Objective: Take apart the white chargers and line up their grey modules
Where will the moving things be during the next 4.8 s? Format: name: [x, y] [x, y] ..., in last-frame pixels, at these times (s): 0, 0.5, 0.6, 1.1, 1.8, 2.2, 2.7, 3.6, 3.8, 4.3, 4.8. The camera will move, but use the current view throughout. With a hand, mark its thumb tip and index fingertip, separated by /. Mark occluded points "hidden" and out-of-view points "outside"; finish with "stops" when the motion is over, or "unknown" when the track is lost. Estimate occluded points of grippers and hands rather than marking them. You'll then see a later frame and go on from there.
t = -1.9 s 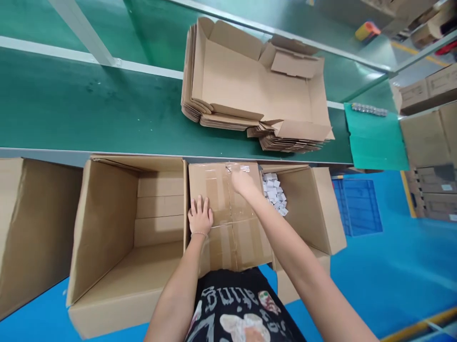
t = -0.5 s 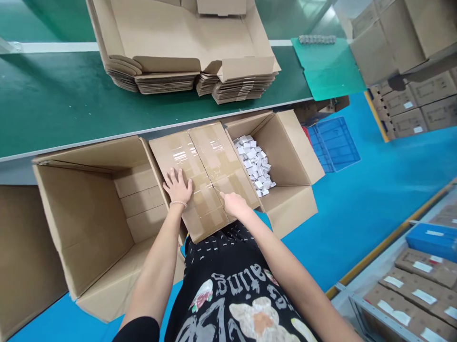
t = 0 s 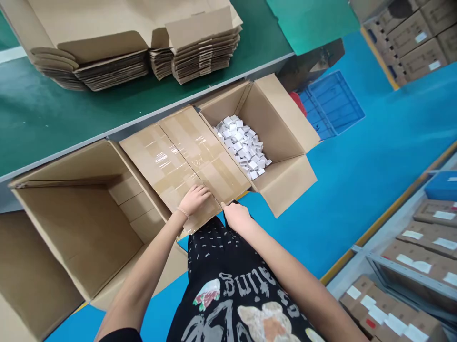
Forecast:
screwdriver with blue handle: [224, 206] [248, 231] [252, 235] [247, 217] [242, 224] [238, 229] [226, 234] [242, 220] [249, 219] [241, 218] [242, 217]
left hand: [208, 200]/[211, 195] [219, 211]/[221, 206] [220, 210]/[221, 206] [219, 209]/[218, 204] [221, 210]/[219, 204] [219, 214]/[217, 207] [216, 209]/[213, 203] [214, 203]/[209, 198] [217, 201]/[215, 195] [223, 205]/[225, 201] [221, 207]/[221, 203]

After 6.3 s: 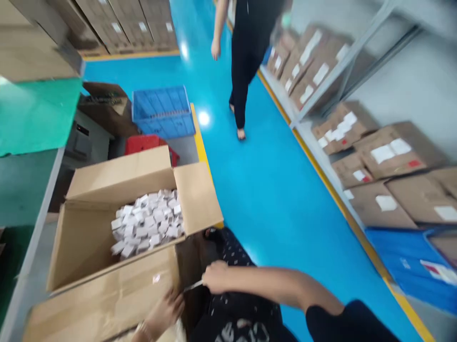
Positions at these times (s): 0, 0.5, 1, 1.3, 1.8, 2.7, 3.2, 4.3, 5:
taped cardboard box: [114, 306] [114, 319] [114, 333] [116, 333] [118, 333] [118, 331] [117, 331] [117, 329] [114, 334]
screwdriver with blue handle: [200, 283] [202, 275] [203, 268] [203, 274] [205, 274] [204, 276] [202, 279] [201, 281] [207, 262]
right hand: [212, 284]/[212, 282] [217, 259]/[210, 252] [208, 275]/[207, 267] [212, 270]/[212, 269] [214, 271]/[213, 273] [213, 274]/[213, 274] [206, 281]/[210, 277] [208, 284]/[208, 285] [208, 263]/[215, 264]

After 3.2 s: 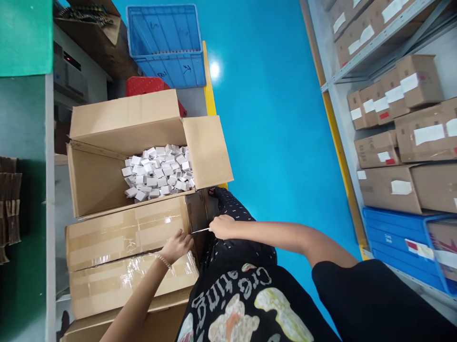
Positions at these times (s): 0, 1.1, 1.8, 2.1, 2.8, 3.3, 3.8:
screwdriver with blue handle: [207, 229] [205, 230] [212, 216] [207, 216] [204, 218] [203, 218] [197, 215]
left hand: [192, 242]/[188, 242] [191, 241]/[190, 238] [189, 238]/[190, 231] [188, 235]/[195, 230] [186, 237]/[193, 234] [184, 236]/[193, 231] [181, 237]/[188, 222]
right hand: [211, 231]/[214, 228] [212, 233]/[212, 234] [213, 217]/[219, 218] [209, 217]/[214, 217] [206, 219]/[211, 220] [204, 222]/[212, 226] [196, 217]/[202, 218]

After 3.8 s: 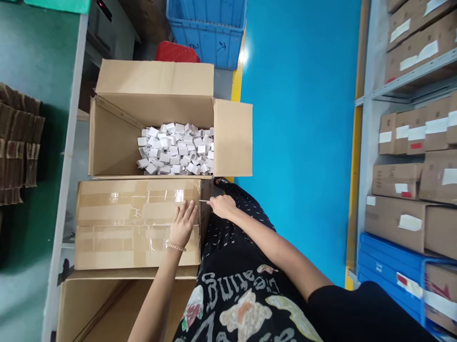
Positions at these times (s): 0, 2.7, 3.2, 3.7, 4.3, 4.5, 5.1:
taped cardboard box: [139, 225] [127, 231] [133, 228] [132, 227] [131, 227] [127, 229] [132, 225]
left hand: [189, 220]/[198, 207] [172, 204]/[178, 197] [172, 203]/[179, 198] unknown
right hand: [207, 204]/[212, 205] [214, 209]/[209, 205] [206, 214]/[203, 215] [203, 203]/[202, 217] [201, 200]/[201, 215] [201, 200]/[208, 211] [214, 205]/[221, 209]

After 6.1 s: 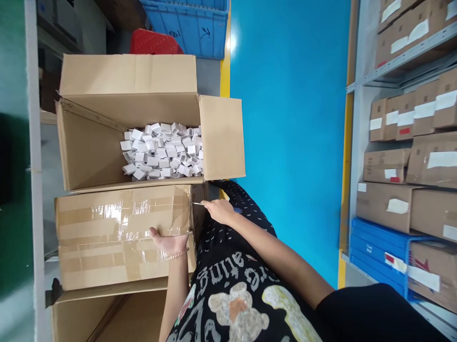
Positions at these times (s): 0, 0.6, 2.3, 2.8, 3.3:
taped cardboard box: [126, 239] [125, 238] [128, 241] [143, 246] hidden
screwdriver with blue handle: [202, 203] [202, 204] [215, 187] [213, 156] [67, 180]
left hand: [151, 227]/[164, 212] [151, 227]/[164, 211] [151, 228]/[158, 218] [76, 264]/[86, 253] unknown
right hand: [206, 206]/[201, 203] [209, 209]/[202, 203] [210, 185]/[203, 184] [205, 154]/[203, 153] [71, 202]/[91, 198]

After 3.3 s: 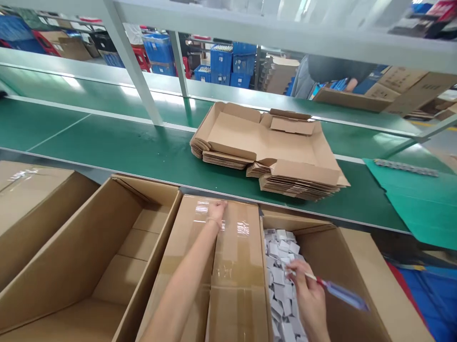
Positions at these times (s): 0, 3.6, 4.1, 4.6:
taped cardboard box: hidden [211, 242] [225, 265] [224, 284]

